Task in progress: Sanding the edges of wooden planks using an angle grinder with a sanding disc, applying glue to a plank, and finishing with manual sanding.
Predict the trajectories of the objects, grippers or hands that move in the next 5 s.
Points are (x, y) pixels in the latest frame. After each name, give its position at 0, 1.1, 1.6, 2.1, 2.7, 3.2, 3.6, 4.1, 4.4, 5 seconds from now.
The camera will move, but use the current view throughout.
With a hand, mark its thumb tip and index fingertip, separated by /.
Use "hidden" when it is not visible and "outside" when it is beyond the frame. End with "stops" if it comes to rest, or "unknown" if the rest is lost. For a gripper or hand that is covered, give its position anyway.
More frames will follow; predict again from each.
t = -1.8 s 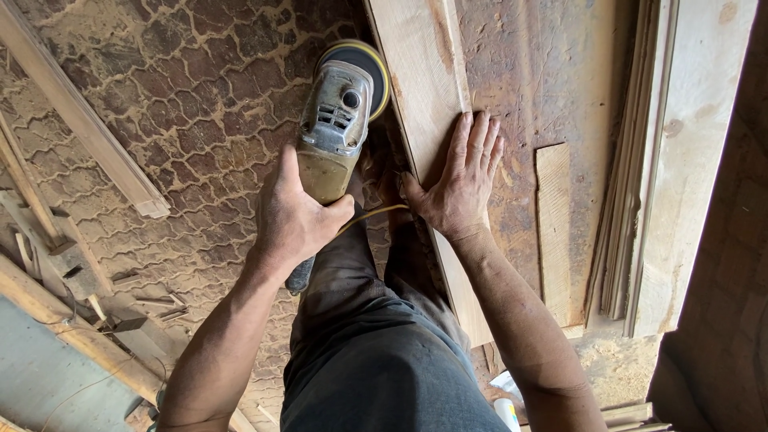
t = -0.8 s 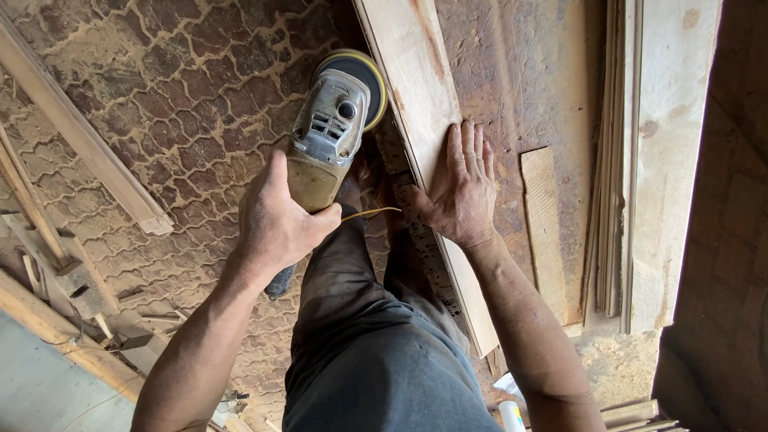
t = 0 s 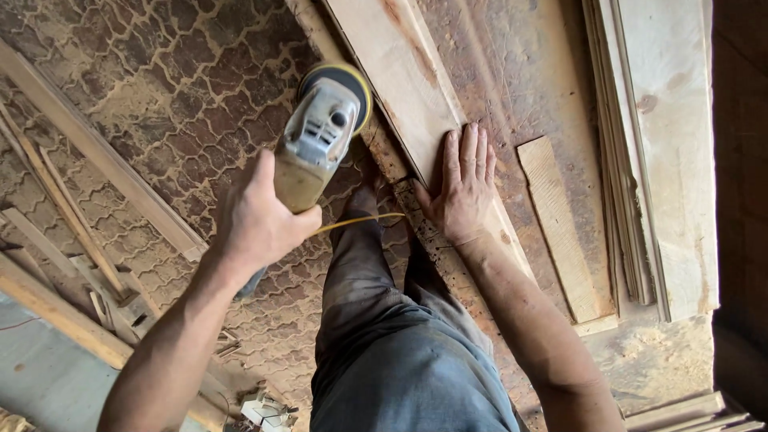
angle grinder with sanding disc: (308, 162) (332, 162) (353, 179) (346, 181) (125, 134) (289, 125) (361, 154) (438, 295) (428, 299) (460, 396)
long wooden plank with reddish streak: (422, 108) (402, 101) (398, 98) (372, 75) (384, 47) (401, 27) stops
left hand: (321, 203)/(291, 170) (345, 211)/(311, 165) (356, 220)/(329, 183) (355, 244)/(331, 195) (157, 200)/(130, 122) (232, 199)/(241, 141) (327, 186)/(319, 153) (403, 344)/(383, 270) (359, 321)/(381, 273) (386, 389)/(396, 376)
right hand: (411, 182)/(450, 131) (455, 202)/(464, 139) (454, 197)/(463, 134) (426, 176)/(464, 119) (427, 132)/(470, 104) (229, 123)/(269, 109) (341, 166)/(362, 152) (436, 296)/(437, 276) (404, 300)/(426, 285) outside/(476, 402)

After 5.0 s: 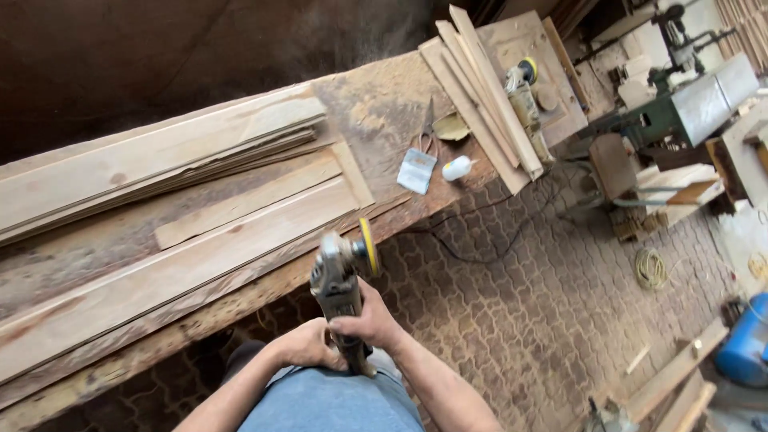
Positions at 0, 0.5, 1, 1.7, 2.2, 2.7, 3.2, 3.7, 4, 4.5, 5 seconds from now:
angle grinder with sanding disc: (340, 294) (517, 284) (504, 198) (486, 160) (498, 170) stops
long wooden plank with reddish streak: (156, 278) (156, 278) (156, 278) (156, 278) (156, 305) (200, 283) stops
white glue bottle: (457, 168) (471, 157) (411, 197) (321, 297) (264, 311) (152, 361) (144, 361) (136, 359) (142, 354) (113, 354) (107, 358)
left hand: (340, 362)/(345, 344) (476, 185)/(468, 164) (423, 204)/(408, 189) (338, 294)/(312, 295) (285, 300)/(261, 309) (171, 353)/(161, 360) (167, 357)/(159, 368) (158, 360)/(151, 367) (161, 360)/(153, 360) (142, 366)/(133, 376) (135, 372)/(124, 386)
right hand: (335, 327)/(332, 286) (503, 288)/(508, 265) (489, 195)/(510, 186) (470, 170)/(489, 159) (347, 228)/(344, 201) (345, 216)/(337, 190) (355, 213)/(346, 186) stops

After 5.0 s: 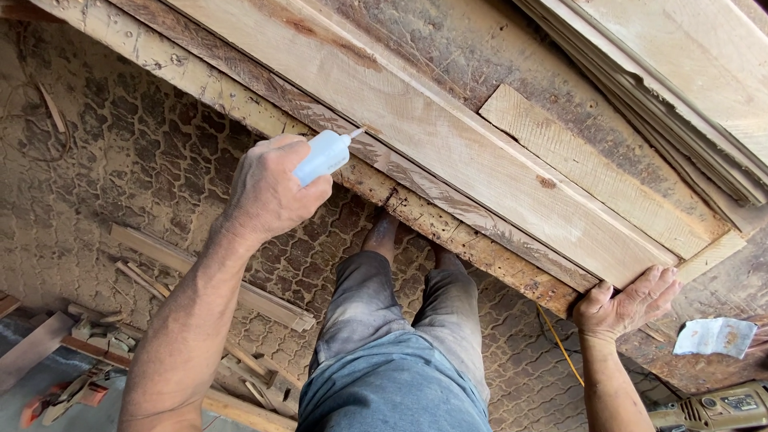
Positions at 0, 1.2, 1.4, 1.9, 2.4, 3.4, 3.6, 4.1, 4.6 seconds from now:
white glue bottle: (322, 156) (353, 159) (326, 174) (709, 416) outside outside stops
pale blue plastic packet: (714, 337) (714, 337) (714, 337) (714, 337) (749, 378) outside stops
left hand: (317, 175)/(299, 178) (347, 170)/(338, 161) (308, 187)/(317, 146) (625, 384)/(640, 339) (728, 402)/(730, 397) (724, 316)/(703, 290) outside outside outside
right hand: (608, 283)/(657, 266) (626, 298)/(667, 280) (633, 300)/(696, 296) (668, 372)/(715, 355) (736, 418)/outside outside outside outside outside

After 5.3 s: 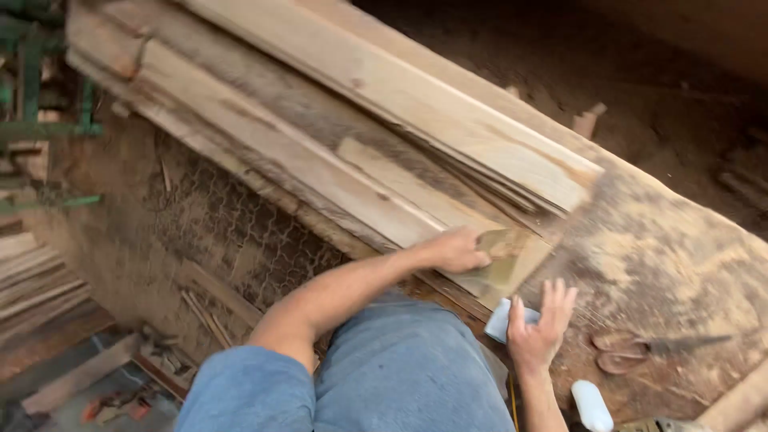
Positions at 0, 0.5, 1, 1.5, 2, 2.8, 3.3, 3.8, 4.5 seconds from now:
long wooden plank with reddish streak: (300, 156) (300, 156) (300, 156) (300, 156) (300, 156) (316, 167) (307, 173) (287, 162) (256, 147)
olive sandpaper sheet: (504, 254) (272, 204) (268, 218) (278, 206) (288, 179) (310, 205) (375, 228) (270, 160) (184, 124)
left hand: (483, 261)/(477, 263) (262, 198)/(266, 209) (256, 229)/(264, 229) (248, 234)/(250, 242) (181, 142)/(178, 146) (198, 104)/(200, 116) (200, 110)/(206, 113) (181, 104)/(191, 112) (122, 92)/(129, 99)
right hand: (512, 298)/(549, 279) (351, 247)/(354, 219) (244, 245)/(224, 216) (255, 245)/(237, 207) (270, 178)/(244, 151) (280, 207)/(274, 182) (345, 229)/(334, 195) (244, 168)/(242, 139) (169, 130)/(159, 109)

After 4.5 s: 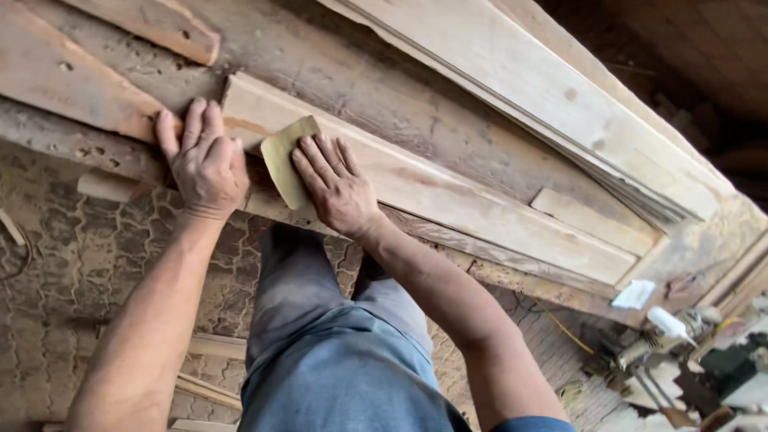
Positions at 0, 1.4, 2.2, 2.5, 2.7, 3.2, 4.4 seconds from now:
angle grinder with sanding disc: (666, 340) (666, 340) (666, 340) (666, 340) (666, 340) (681, 324) (559, 371)
long wooden plank with reddish streak: (414, 188) (427, 173) stops
olive sandpaper sheet: (292, 160) (475, 221) (620, 322) (657, 260) stops
left hand: (241, 134)/(230, 138) (242, 227)/(234, 242) (447, 252)/(432, 252) (487, 317)/(470, 301) (474, 312)/(454, 305) (447, 328)/(430, 332) (489, 400)/(474, 382)
right hand: (316, 187)/(300, 154) (492, 251)/(483, 225) (626, 343)/(659, 344) (620, 321)/(651, 326) (644, 322)/(667, 332) (645, 307)/(657, 315) (538, 399)/(533, 349)

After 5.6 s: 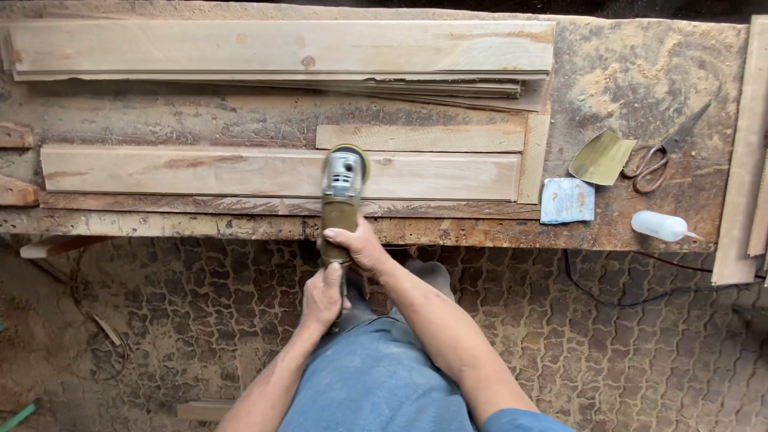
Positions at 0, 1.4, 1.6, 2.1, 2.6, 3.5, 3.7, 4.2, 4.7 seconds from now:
angle grinder with sanding disc: (341, 210) (450, 231) (494, 232) (496, 243) (344, 232) (504, 246) (437, 243) (208, 248) (202, 244)
left hand: (341, 263)/(349, 292) (419, 280)/(417, 310) (449, 283)/(437, 299) (448, 297)/(434, 300) (344, 292)/(340, 312) (468, 288)/(442, 298) (415, 288)/(395, 303) (236, 301)/(233, 318) (213, 297)/(218, 327)
right hand: (326, 234)/(333, 214) (419, 249)/(425, 226) (453, 245)/(459, 225) (452, 257)/(456, 242) (325, 263)/(331, 241) (469, 256)/(469, 241) (417, 258)/(417, 242) (212, 275)/(225, 261) (202, 273)/(222, 251)

